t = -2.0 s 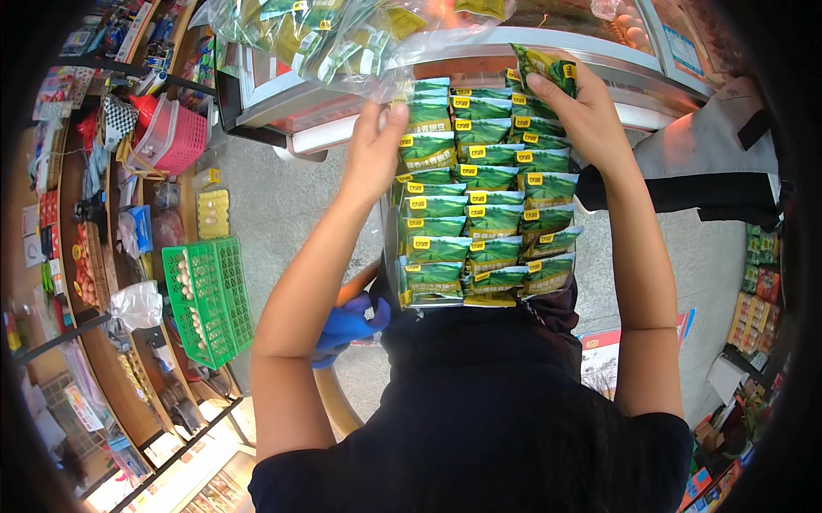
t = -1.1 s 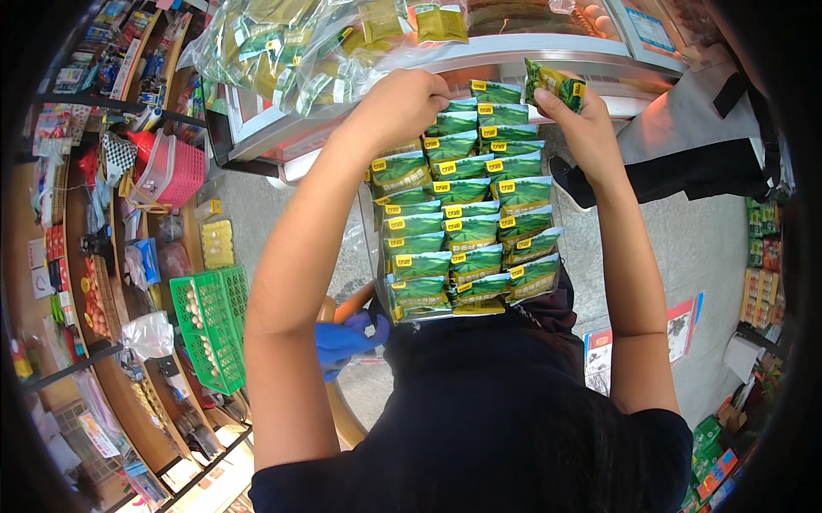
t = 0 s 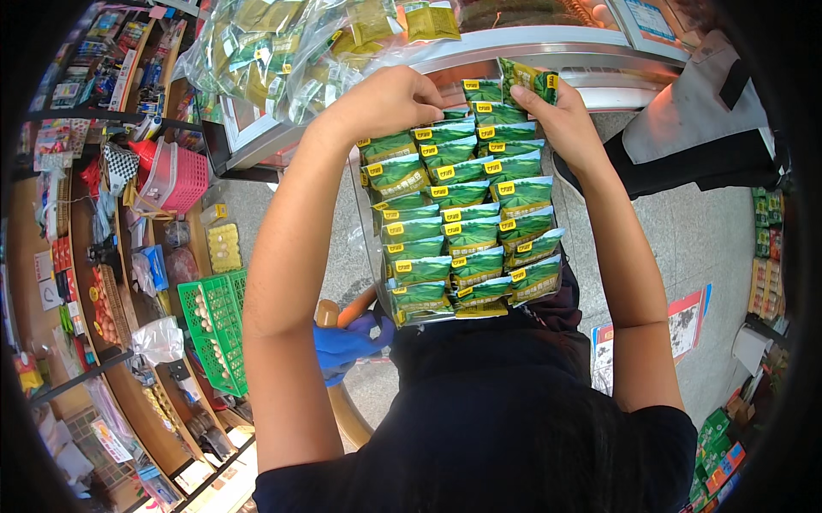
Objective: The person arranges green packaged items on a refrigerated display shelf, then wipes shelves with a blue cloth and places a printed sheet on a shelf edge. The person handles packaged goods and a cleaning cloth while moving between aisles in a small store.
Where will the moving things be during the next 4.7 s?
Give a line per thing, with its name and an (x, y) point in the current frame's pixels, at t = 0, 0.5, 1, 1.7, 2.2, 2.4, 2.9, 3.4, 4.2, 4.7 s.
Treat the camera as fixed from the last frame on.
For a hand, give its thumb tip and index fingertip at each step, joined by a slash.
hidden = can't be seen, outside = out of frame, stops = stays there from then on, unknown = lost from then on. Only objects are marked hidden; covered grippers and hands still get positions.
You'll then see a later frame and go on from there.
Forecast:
green and yellow snack packet: (529, 82) (526, 82) (526, 83) (528, 83) (532, 80) (534, 81) (561, 87) (566, 110) (570, 271) (554, 320)
green and yellow snack packet: (536, 280) (536, 280) (536, 280) (536, 280) (536, 280) (536, 280) (536, 280) (532, 277) (538, 314) (531, 314)
left hand: (435, 114)/(437, 111) (428, 94)/(430, 88) (432, 96)/(431, 91) (440, 106)/(429, 103) (435, 96)/(422, 97) (439, 97)/(434, 92) (453, 227)/(471, 176) (475, 275)/(493, 260) (483, 312)/(495, 302) (470, 312)/(479, 300)
right hand: (513, 90)/(510, 82) (511, 88)/(508, 84) (512, 89)/(508, 86) (512, 91)/(510, 84) (516, 91)/(514, 84) (518, 88)/(517, 83) (542, 96)/(538, 86) (544, 122)/(538, 106) (573, 264)/(556, 256) (549, 334)/(536, 298)

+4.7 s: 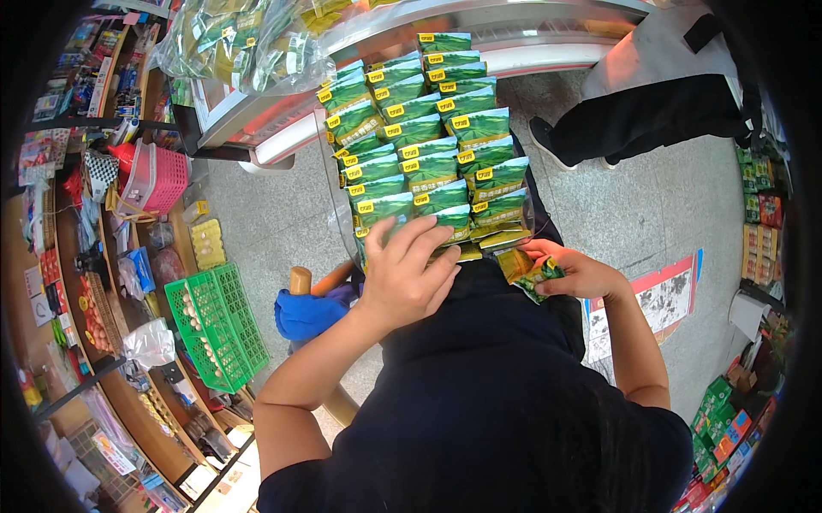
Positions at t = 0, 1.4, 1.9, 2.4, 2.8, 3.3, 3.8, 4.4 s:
green and yellow snack packet: (541, 276) (572, 230) (550, 235) (561, 237) (529, 271) (529, 271) (532, 267) (453, 238)
green and yellow snack packet: (514, 264) (519, 229) (496, 231) (511, 215) (515, 212) (513, 221) (506, 218) (506, 218)
left hand: (448, 268)/(456, 253) (483, 256)/(485, 250) (480, 259)/(485, 251) (494, 232)/(500, 217) (504, 229)/(503, 216) (480, 236)/(494, 221) (430, 258)/(435, 250) (432, 273)/(427, 268)
right hand: (538, 290)/(520, 255) (568, 236)/(548, 220) (541, 249)/(532, 235) (548, 248)/(546, 228) (534, 290)/(533, 264) (532, 291)/(534, 262) (534, 287)/(524, 257) (481, 253)/(470, 235)

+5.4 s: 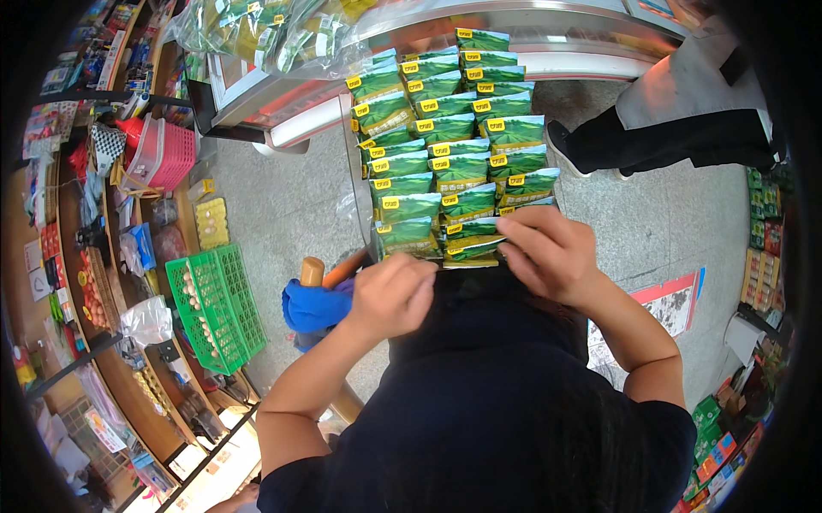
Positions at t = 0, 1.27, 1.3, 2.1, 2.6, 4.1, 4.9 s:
green and yellow snack packet: hidden outside outside (441, 42) (425, 212) (391, 265) (418, 252)
left hand: (427, 275)/(430, 268) (423, 245)/(415, 218) (423, 246)/(415, 218) (413, 245)/(412, 218) (405, 252)/(402, 248) (407, 268)/(397, 254) (406, 265)/(419, 252)
right hand: (512, 244)/(505, 224) (443, 38)/(428, 14) (436, 25)/(428, 3) (467, 40)/(449, 22) (455, 211)/(424, 183) (407, 259)/(397, 254) (512, 265)/(514, 255)

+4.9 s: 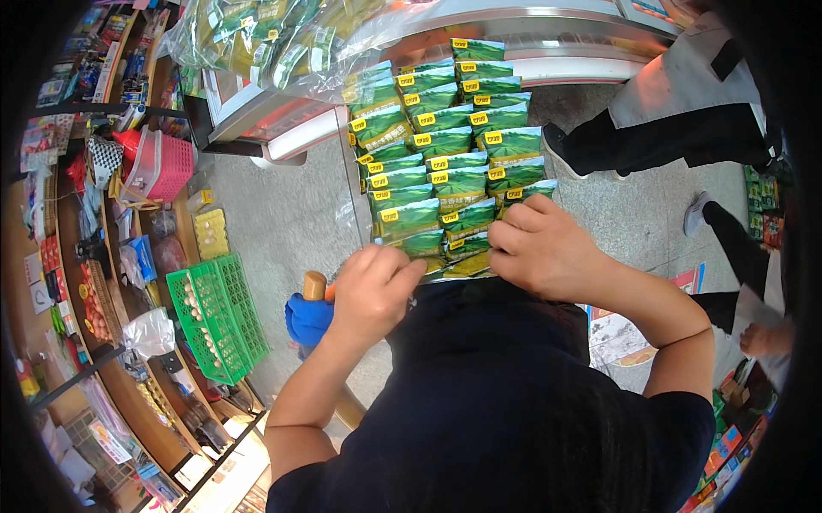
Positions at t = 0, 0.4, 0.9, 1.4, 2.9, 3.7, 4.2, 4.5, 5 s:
left hand: (406, 276)/(418, 263) (416, 269)/(424, 255) (461, 294)/(457, 234) (467, 269)/(473, 254) (491, 279)/(499, 206) (495, 287)/(510, 212) (491, 299)/(509, 213) (349, 204)/(322, 166) (338, 160)/(385, 162)
right hand: (511, 274)/(512, 264) (486, 274)/(491, 264) (498, 279)/(505, 202) (516, 264)/(510, 217) (515, 233)/(509, 186) (538, 230)/(549, 168) (527, 239)/(538, 179) (560, 192)/(545, 159) (531, 155)/(507, 145)

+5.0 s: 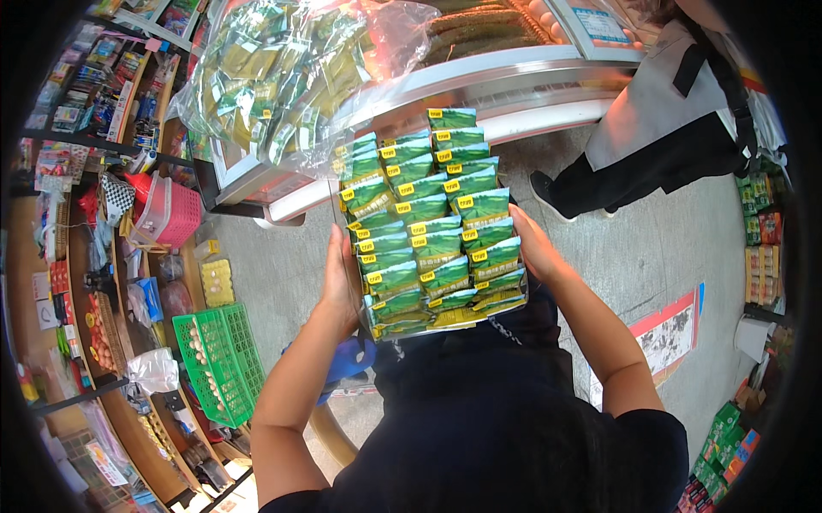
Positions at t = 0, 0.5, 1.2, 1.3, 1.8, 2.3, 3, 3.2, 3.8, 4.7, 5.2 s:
clear display tray filled with green snack packets: (430, 226) (470, 239) (620, 200) (638, 172) outside outside outside stops
green and yellow snack packet: (451, 301) (484, 319) (619, 321) (643, 291) hidden hidden hidden hidden hidden hidden hidden
green and yellow snack packet: (500, 282) (533, 305) hidden hidden hidden hidden hidden hidden hidden hidden hidden
green and yellow snack packet: (399, 324) (431, 334) (545, 342) (559, 325) hidden hidden hidden hidden hidden hidden hidden
clear plastic bag of green snack packets: (276, 83) (276, 83) (276, 83) (276, 83) (276, 83) (276, 83) (269, 83) (276, 85) (266, 79) (248, 75) (254, 79)
left hand: (333, 225)/(377, 225) (366, 217)/(412, 217) (479, 130)/(542, 149) (482, 84)/(552, 113) outside outside (393, 43)/(357, 20) (396, 109)/(364, 66) (306, 119)/(304, 107) (255, 112)/(249, 110) (272, 143)/(262, 116)
right hand: (510, 210)/(489, 202) (541, 216)/(518, 210) unknown

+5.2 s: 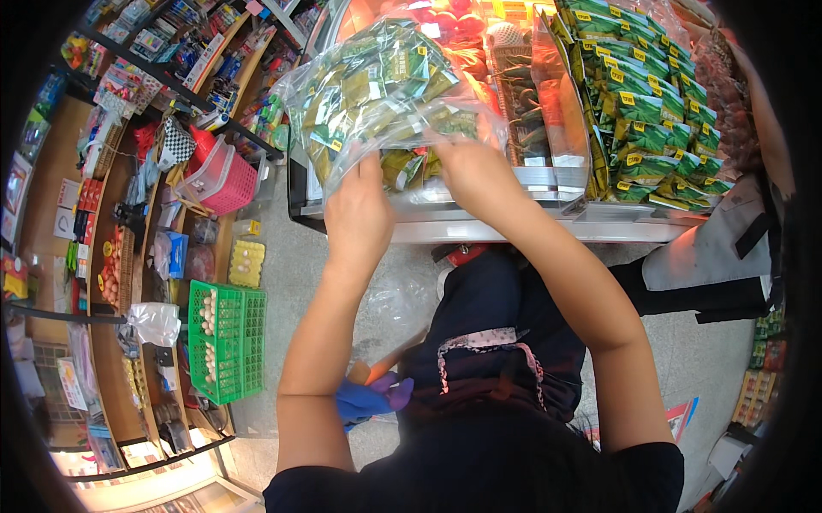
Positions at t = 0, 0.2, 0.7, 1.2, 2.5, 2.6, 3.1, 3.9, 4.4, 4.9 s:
clear plastic bag of green snack packets: (375, 103) (374, 102) (378, 98) (396, 96) (396, 96) (396, 96) (396, 96) (396, 96) (388, 101) (402, 94)
green and yellow snack packet: (402, 169) (413, 167) (413, 171) (463, 221) (553, 69) (555, 66) (560, 83) (567, 91) stops
left hand: (379, 180)/(377, 149) (415, 189)/(402, 159) (401, 177)/(402, 159) (423, 207)/(423, 187) (528, 59)/(514, 79) (536, 61)/(520, 88) (556, 67)/(527, 44) (428, 187)/(424, 186) (449, 184)/(441, 167) (483, 181)/(480, 190)
right hand: (447, 171)/(436, 139) (443, 195)/(442, 146) (449, 189)/(445, 170) (472, 220)/(452, 203) (585, 241)/(575, 224) (588, 240)/(578, 226) (593, 223)/(579, 216) (552, 245)/(545, 238) (474, 214)/(475, 169) (482, 230)/(483, 208)

